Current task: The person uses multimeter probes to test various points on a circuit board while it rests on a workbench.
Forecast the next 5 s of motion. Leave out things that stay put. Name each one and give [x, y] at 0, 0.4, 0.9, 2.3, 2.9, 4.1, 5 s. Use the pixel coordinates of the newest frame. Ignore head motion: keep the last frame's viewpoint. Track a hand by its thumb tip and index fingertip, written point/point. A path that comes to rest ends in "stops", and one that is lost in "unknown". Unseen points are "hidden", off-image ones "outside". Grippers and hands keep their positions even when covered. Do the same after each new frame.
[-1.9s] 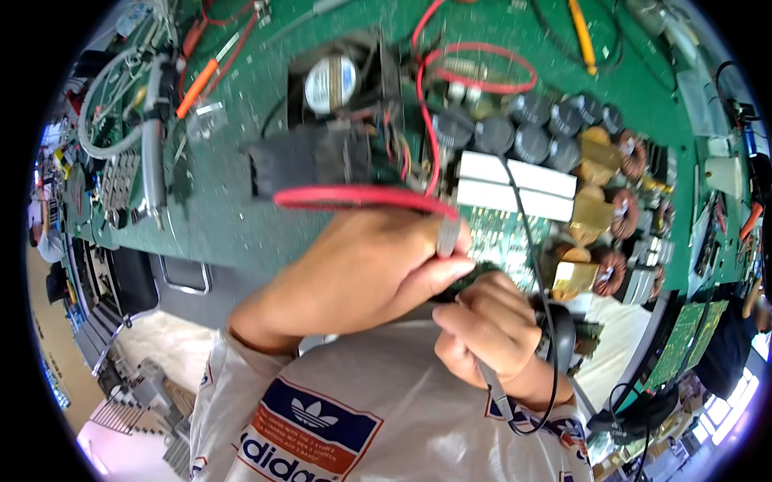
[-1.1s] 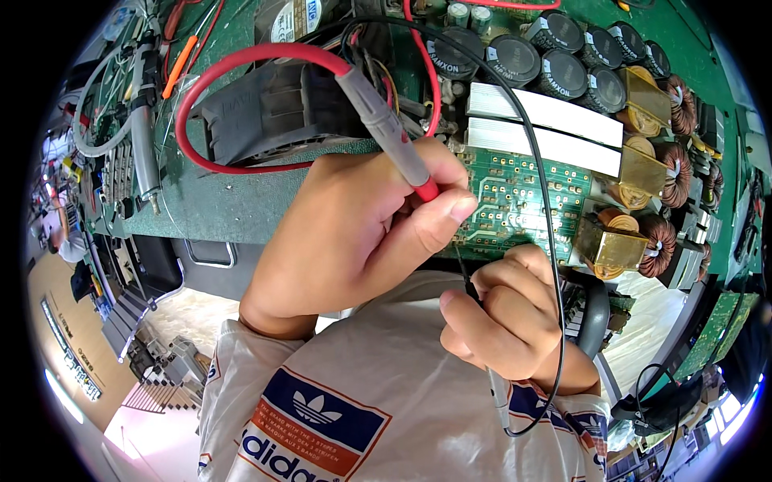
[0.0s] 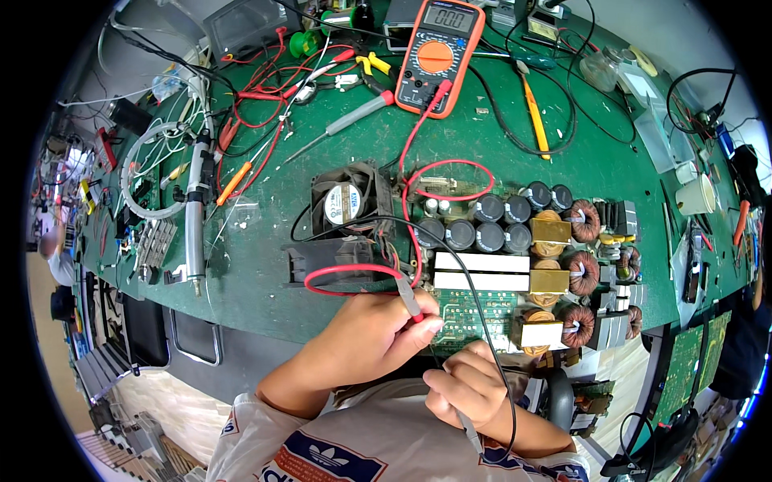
red and grey multimeter probe: [410, 301] [405, 299] [409, 299] [413, 283] [401, 269] [374, 305] [346, 299]
black and grey multimeter probe: [460, 412] [457, 414] [457, 414] [462, 411] [465, 411] [486, 386] [487, 375]
left hand: [436, 326]/[429, 320] [432, 326]/[428, 320] [433, 325]/[428, 319] [434, 317]/[425, 318] [428, 308]/[420, 311] [393, 306]/[396, 310] [392, 329]/[383, 318]
right hand: [438, 378]/[429, 375] [427, 385]/[427, 374] [436, 379]/[426, 375] [435, 381]/[433, 371] [436, 383]/[432, 375] [470, 386]/[486, 362] [477, 383]/[490, 359]

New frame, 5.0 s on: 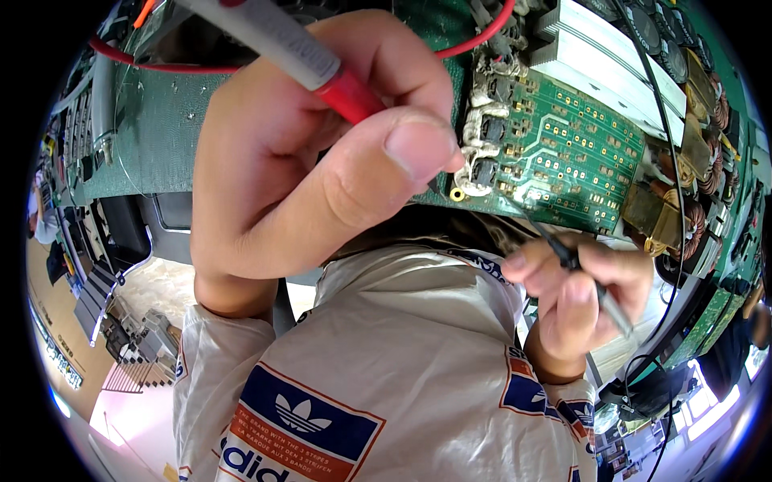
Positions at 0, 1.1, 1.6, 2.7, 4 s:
red and grey multimeter probe: [308, 63] [270, 110] [267, 104] [265, 149] [382, 84]
left hand: [453, 140]/[405, 122] [437, 179]/[380, 160] [445, 193]/[382, 158] [438, 208]/[385, 193] [445, 160]/[436, 147]
right hand: [563, 285]/[594, 247] [537, 280]/[571, 243] [527, 277]/[567, 247] [542, 271]/[594, 217] unknown

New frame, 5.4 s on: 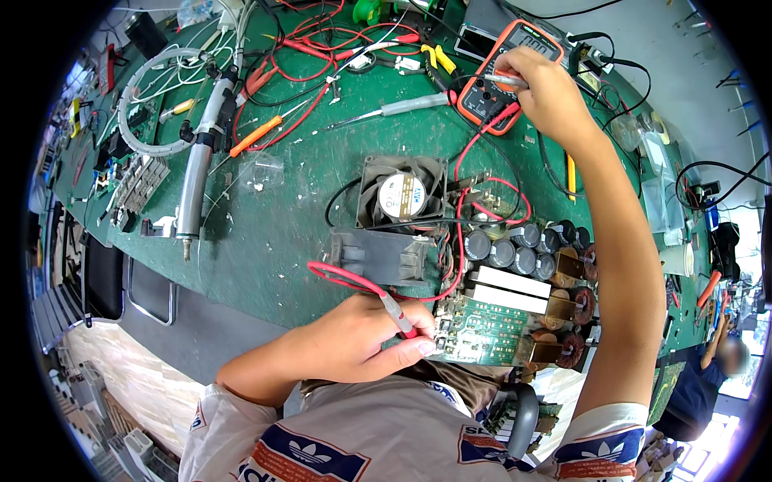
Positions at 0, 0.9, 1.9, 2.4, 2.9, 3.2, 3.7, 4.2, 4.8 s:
red and grey multimeter probe: [399, 317] [402, 320] [403, 302] [400, 298] [379, 308] [370, 311] [370, 328] [384, 328] [402, 301]
black and grey multimeter probe: [497, 78] [505, 81] [602, 87] [659, 265] [566, 363] [558, 370] [526, 384] [471, 396] [505, 399]
left hand: [424, 349]/[427, 340] [427, 354]/[425, 340] [426, 339]/[424, 332] [426, 334]/[421, 328] [414, 338]/[414, 330] [414, 343]/[410, 331] [420, 354]/[417, 331] [437, 355]/[426, 331] [458, 337]/[428, 326]
right hand: [524, 85]/[506, 69] [534, 87]/[508, 71] [595, 93]/[599, 85] [677, 256]/[652, 247] [560, 370]/[562, 352] [555, 381]/[550, 353] [505, 386]/[519, 373] [474, 409]/[464, 394] [479, 401]/[497, 389]

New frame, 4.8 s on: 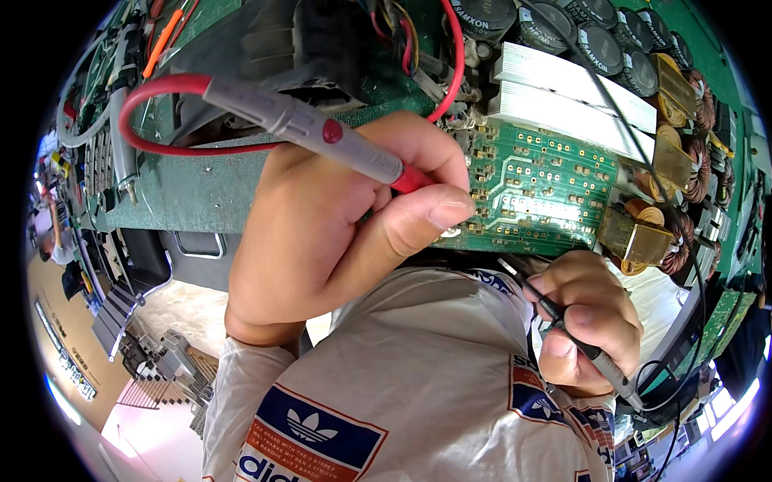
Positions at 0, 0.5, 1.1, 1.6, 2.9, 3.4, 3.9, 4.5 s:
red and grey multimeter probe: [352, 148] [362, 184] [362, 126] [369, 163] [413, 134] [346, 123] [349, 178] [347, 214]
black and grey multimeter probe: [573, 331] [531, 329] [521, 322] [530, 349] [524, 345] [559, 324] [560, 310] [565, 308]
left hand: [475, 209]/[429, 189] [492, 233]/[449, 201] [483, 199]/[439, 183] [463, 209]/[435, 198] [471, 197]/[455, 179] [441, 173]/[422, 171] [456, 204]/[438, 183] [460, 228]/[436, 198]
right hand: [530, 326]/[560, 314] [501, 316]/[525, 301] [494, 299]/[512, 289] [473, 297]/[499, 285] [478, 284]/[495, 276] [505, 282]/[527, 262] [506, 270]/[526, 245] [504, 270]/[524, 241]

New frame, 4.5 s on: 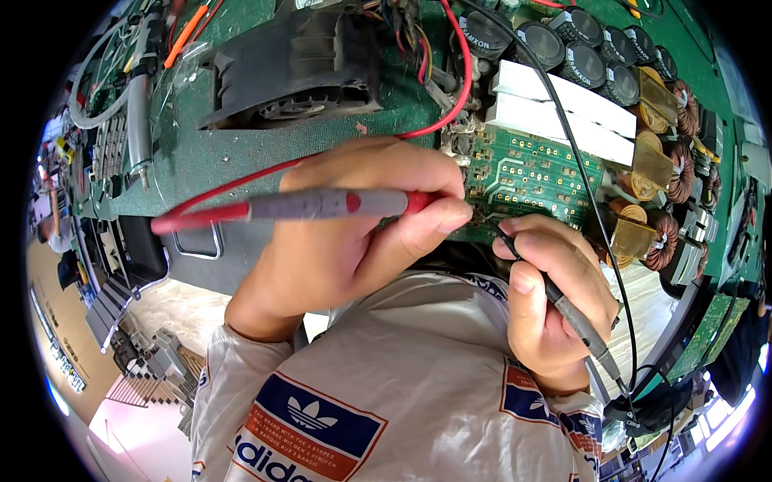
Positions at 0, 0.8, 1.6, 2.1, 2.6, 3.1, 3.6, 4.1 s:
red and grey multimeter probe: [362, 202] [359, 289] [398, 248] [368, 232] [342, 208] [338, 219] [372, 265] [384, 226]
black and grey multimeter probe: [557, 298] [544, 313] [552, 296] [560, 303] [558, 285] [559, 279] [558, 308] [550, 288]
left hand: [462, 217]/[441, 194] [467, 250]/[442, 214] [459, 233]/[467, 209] [455, 225]/[445, 199] [448, 210]/[429, 173] [452, 215]/[432, 175] [455, 223]/[448, 196] [452, 218]/[452, 193]
right hand: [501, 263]/[519, 235] [487, 271]/[511, 240] [495, 255]/[509, 234] [503, 254]/[518, 235] [502, 259]/[524, 225] [501, 259]/[523, 221] [493, 251]/[512, 228] [496, 240]/[513, 222]

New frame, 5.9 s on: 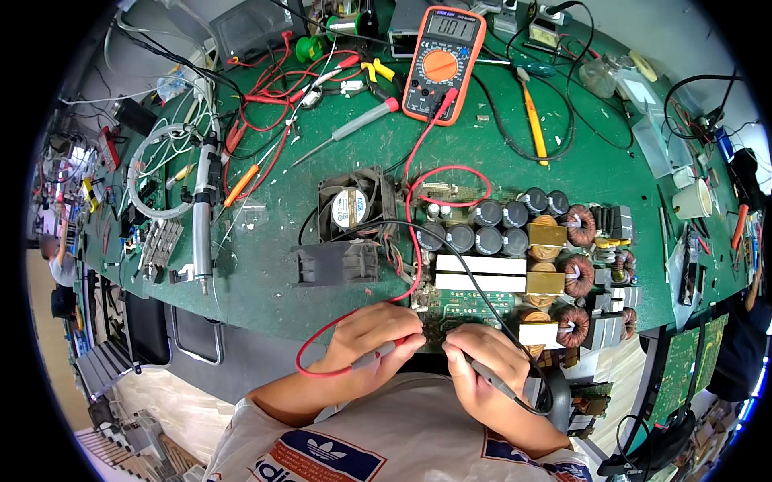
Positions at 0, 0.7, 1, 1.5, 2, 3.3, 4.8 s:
red and grey multimeter probe: [384, 351] [373, 333] [365, 337] [353, 351] [351, 352] [353, 352] [372, 329]

